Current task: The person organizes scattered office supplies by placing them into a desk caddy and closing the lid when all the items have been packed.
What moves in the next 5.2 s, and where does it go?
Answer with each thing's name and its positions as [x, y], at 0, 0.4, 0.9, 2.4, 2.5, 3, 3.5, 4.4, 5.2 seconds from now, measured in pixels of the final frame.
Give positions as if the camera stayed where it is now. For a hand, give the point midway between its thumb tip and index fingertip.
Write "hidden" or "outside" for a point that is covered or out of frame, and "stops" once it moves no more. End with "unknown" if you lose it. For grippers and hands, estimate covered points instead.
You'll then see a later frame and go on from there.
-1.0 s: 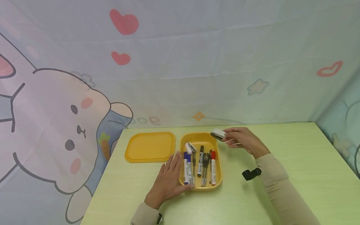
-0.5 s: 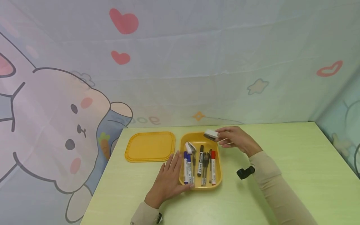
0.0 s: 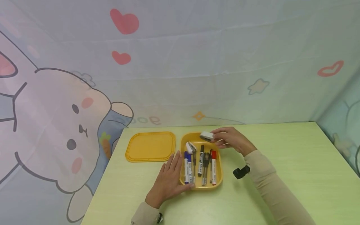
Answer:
small white and dark eraser: [207, 136] [205, 137] [206, 144] stops
right hand: [209, 133] [207, 134] [210, 135] [217, 143] [217, 144] [214, 147] [212, 147] stops

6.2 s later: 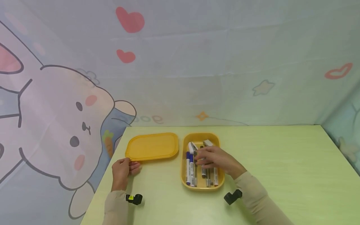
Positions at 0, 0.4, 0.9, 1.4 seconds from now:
yellow plastic lid: [152, 147] [154, 145] [159, 143] [174, 145]
left hand: [131, 155] [131, 155] [135, 153] [148, 153]
right hand: [195, 150] [194, 149] [194, 148] [200, 145]

